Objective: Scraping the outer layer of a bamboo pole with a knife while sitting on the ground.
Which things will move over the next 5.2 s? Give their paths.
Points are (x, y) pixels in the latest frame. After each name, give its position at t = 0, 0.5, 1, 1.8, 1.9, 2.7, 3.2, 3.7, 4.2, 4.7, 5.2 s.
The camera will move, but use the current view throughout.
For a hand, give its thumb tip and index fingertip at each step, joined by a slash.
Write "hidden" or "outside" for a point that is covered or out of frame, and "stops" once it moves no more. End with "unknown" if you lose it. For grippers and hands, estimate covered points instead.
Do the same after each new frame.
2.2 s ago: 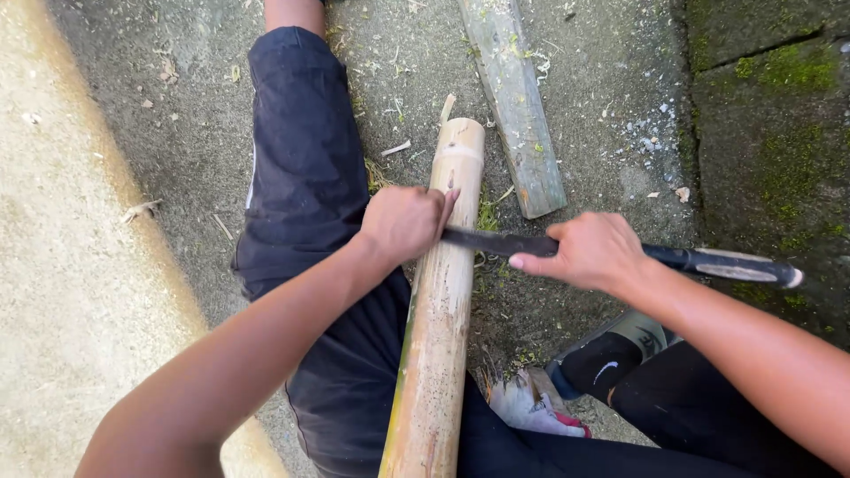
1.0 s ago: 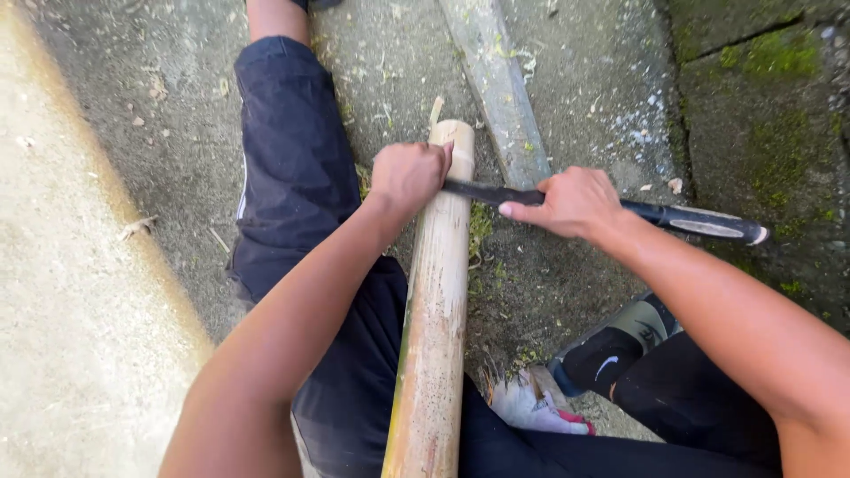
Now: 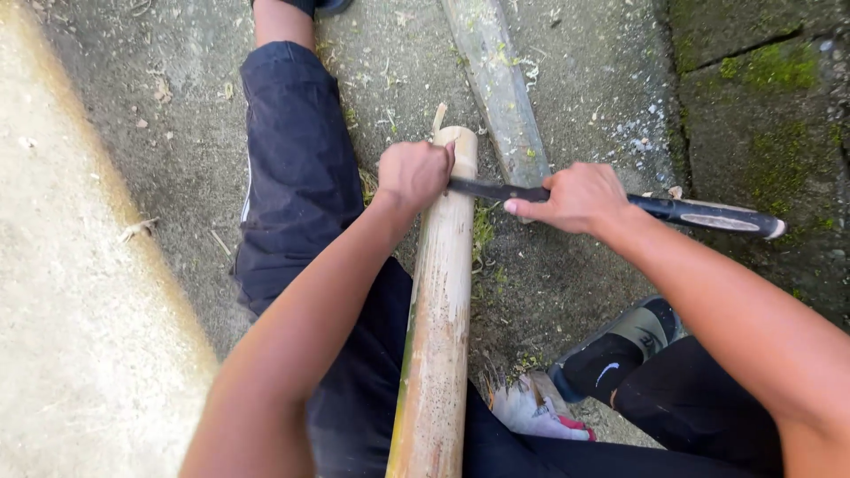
long knife with black handle: (571, 200) (590, 250) (608, 248) (599, 250) (614, 294) (618, 274) (611, 212) (626, 291) (606, 194) (619, 253) (616, 219)
left hand: (452, 151)/(431, 181) (446, 217)/(423, 244) (454, 189)/(430, 218) (452, 195)/(429, 219) (449, 232)/(423, 258) (450, 216)/(427, 242) (451, 159)/(432, 179) (446, 235)/(427, 252) (452, 142)/(431, 167) (441, 208)/(421, 230) (448, 172)/(431, 194)
right hand: (510, 216)/(560, 216) (522, 278)/(579, 267) (516, 260)/(580, 269) (516, 267)/(572, 271) (521, 309)/(580, 302) (522, 288)/(586, 287) (514, 229)/(583, 234) (525, 312)/(597, 306) (511, 208)/(581, 217) (514, 280)/(589, 278) (515, 239)/(591, 245)

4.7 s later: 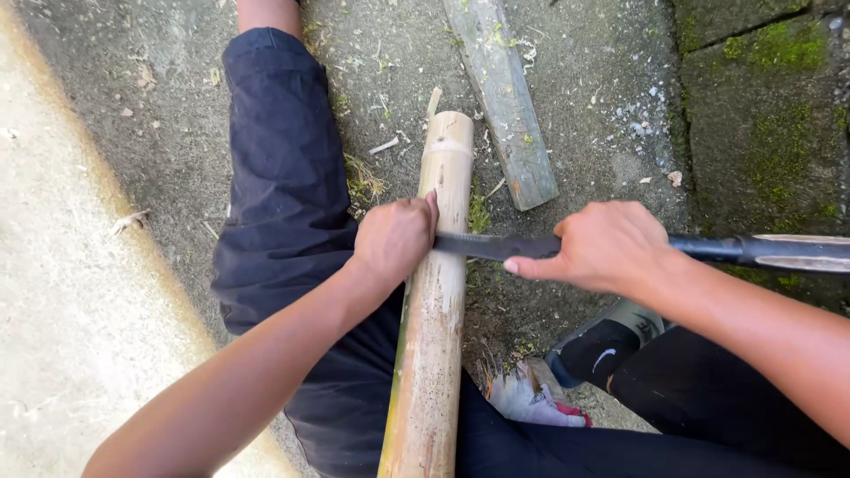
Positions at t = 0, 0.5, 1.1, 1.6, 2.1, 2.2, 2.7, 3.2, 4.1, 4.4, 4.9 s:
bamboo pole: (433, 308) (433, 308) (433, 308) (406, 306) (368, 304) (348, 288) (359, 240) (528, 142) (450, 152) (451, 196) (389, 167)
long knife with black handle: (618, 247) (615, 212) (609, 191) (608, 187) (590, 189) (583, 201) (589, 205) (605, 213) (589, 210) (580, 207) (581, 204)
left hand: (436, 204)/(416, 226) (443, 166)/(426, 189) (449, 126)/(430, 148) unknown
right hand: (510, 277)/(587, 273) (511, 234)/(589, 239) (511, 204)/(578, 215) (599, 108)/(590, 175) (568, 160)/(566, 162) (565, 165)/(561, 167) (576, 161)/(570, 195) (615, 153)/(589, 207) (591, 195)/(573, 234) (582, 196)/(564, 236) (570, 189)/(559, 230)

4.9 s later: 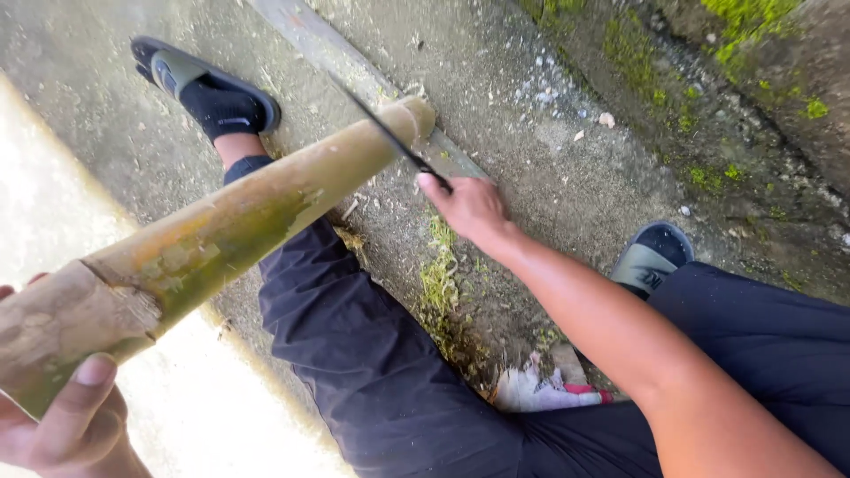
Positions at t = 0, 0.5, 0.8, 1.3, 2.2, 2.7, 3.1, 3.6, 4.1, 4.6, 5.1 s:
bamboo pole: (228, 230) (242, 243) (283, 272) (276, 278) (278, 287) (275, 287) (282, 293) (290, 292) (282, 285) stops
long knife with black handle: (446, 187) (472, 168) (415, 193) (399, 238) (380, 256) (374, 275) (387, 264) (411, 223) (383, 257) (428, 206) (393, 252)
left hand: (101, 363)/(26, 326) (142, 398)/(25, 365) (219, 426)/(98, 404) (205, 395)/(98, 418) (198, 399)/(103, 417) (196, 406)/(102, 422) (219, 406)/(120, 427) (232, 412)/(124, 434) (214, 398)/(108, 418) (215, 400)/(105, 421) (224, 398)/(112, 420)
right hand: (419, 182)/(448, 214) (449, 155)/(469, 197) (388, 193)/(422, 225) (368, 240)/(416, 250) (343, 279)/(401, 266) (335, 306)/(401, 289) (354, 273)/(418, 272) (361, 245)/(422, 252) (350, 267)/(419, 267) (376, 223)/(432, 234) (362, 258)/(428, 259)

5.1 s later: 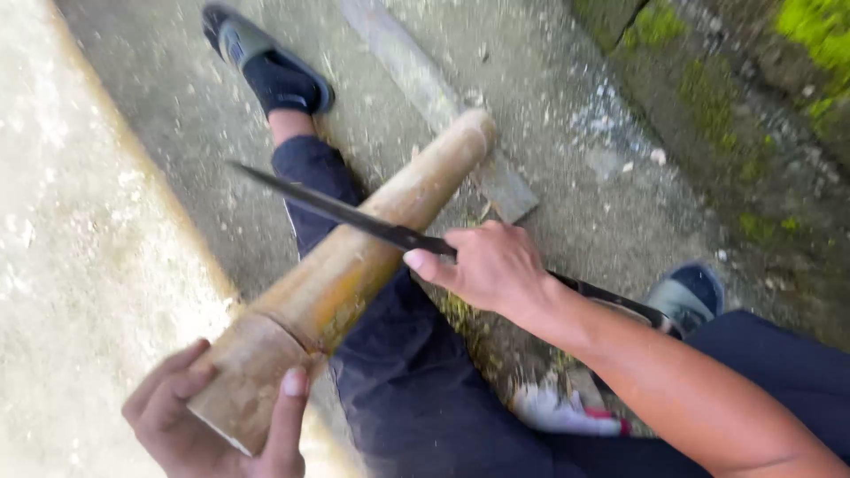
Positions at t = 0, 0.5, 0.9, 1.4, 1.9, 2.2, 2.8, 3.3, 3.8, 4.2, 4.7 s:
bamboo pole: (348, 266) (345, 269) (335, 254) (331, 251) (335, 257) (336, 262) (345, 254) (353, 268) (344, 260) (340, 264) (346, 276)
long knife with black handle: (452, 251) (490, 212) (475, 213) (446, 250) (490, 207) (480, 214) (459, 239) (511, 203) (449, 254) (444, 255) (478, 234)
left hand: (294, 363)/(197, 365) (288, 363)/(192, 362) (258, 349)/(170, 356) (259, 376)/(163, 344) (265, 372)/(164, 349) (277, 377)/(172, 350) (285, 366)/(180, 358) (297, 378)/(198, 364) (296, 371)/(196, 366) (289, 374)/(193, 365) (297, 381)/(204, 376)
right hand: (427, 251)/(479, 264) (443, 217)/(489, 245) (431, 224)/(484, 249) (419, 256)/(470, 266) (436, 224)/(491, 247) (437, 224)/(485, 244) (429, 238)/(471, 255) (461, 204)/(496, 227) (425, 254)/(474, 267) (416, 281)/(478, 280) (425, 253)/(478, 252)

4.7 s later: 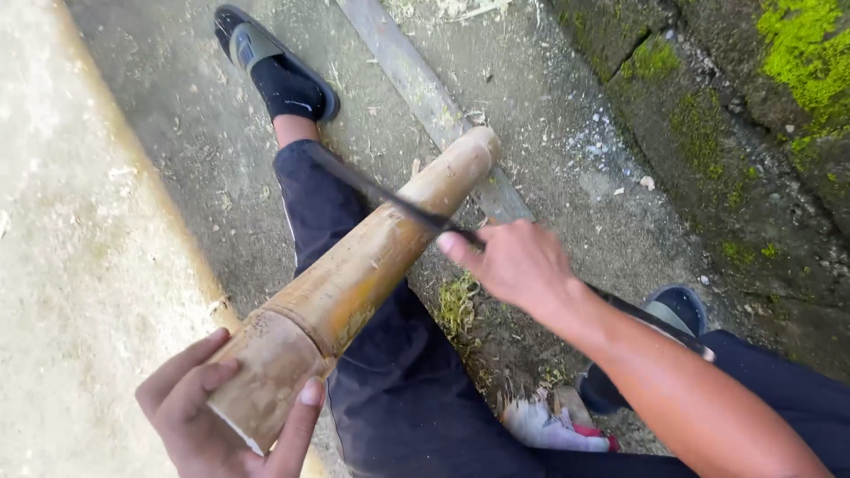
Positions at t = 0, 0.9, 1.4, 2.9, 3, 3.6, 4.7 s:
bamboo pole: (361, 275) (359, 278) (351, 272) (347, 293) (349, 292) (354, 288) (362, 311)
long knife with black handle: (483, 244) (493, 236) (467, 262) (462, 290) (457, 286) (467, 275) (476, 286)
left hand: (307, 376)/(219, 366) (311, 377)/(222, 366) (317, 376)/(234, 361) (327, 400)/(253, 392) (327, 406)/(255, 398) (334, 405)/(261, 400) (346, 415)/(285, 415)
right hand: (434, 259)/(481, 263) (441, 245)/(488, 263) (434, 263)/(486, 275) (424, 302)/(490, 303) (428, 303)/(492, 301) (435, 282)/(493, 290) (427, 311)/(488, 303)

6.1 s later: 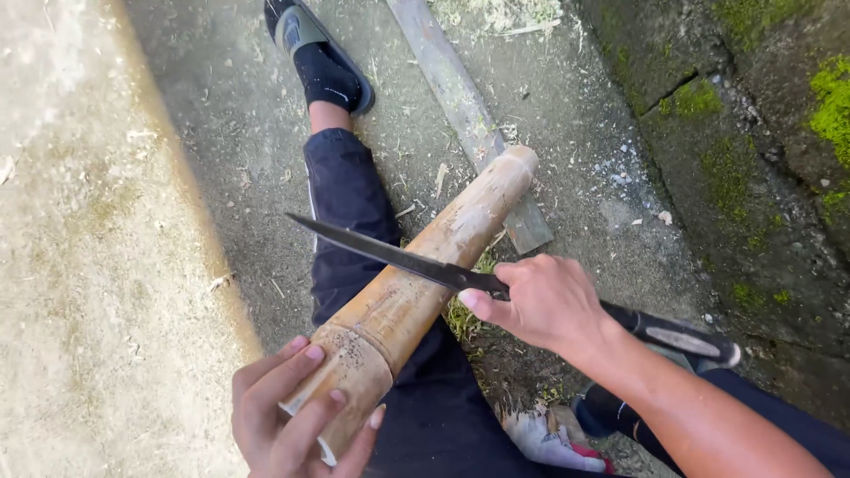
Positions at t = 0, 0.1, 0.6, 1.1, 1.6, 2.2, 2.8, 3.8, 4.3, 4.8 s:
bamboo pole: (412, 292) (414, 299) (407, 293) (413, 285) (416, 293) (419, 295) (424, 292) (431, 298) (440, 313) (441, 336)
long knife with black handle: (507, 288) (496, 314) (512, 272) (513, 275) (504, 297) (511, 290) (546, 260) (521, 290) (565, 241) (533, 257)
left hand: (380, 404)/(333, 395) (380, 404)/(333, 400) (373, 400)/(327, 394) (378, 401)/(336, 406) (385, 409)/(355, 415) (387, 406)/(354, 415) (382, 410)/(358, 421) (389, 406)/(374, 417) (336, 444)/(337, 434) outside
right hand: (462, 313)/(520, 316) (459, 321)/(518, 322) (478, 279)/(525, 289) (466, 306)/(522, 308) (472, 305)/(524, 310) (481, 295)/(532, 306) (490, 286)/(543, 296) (485, 295)/(534, 306) (525, 215)/(553, 250) (494, 221)/(505, 248)

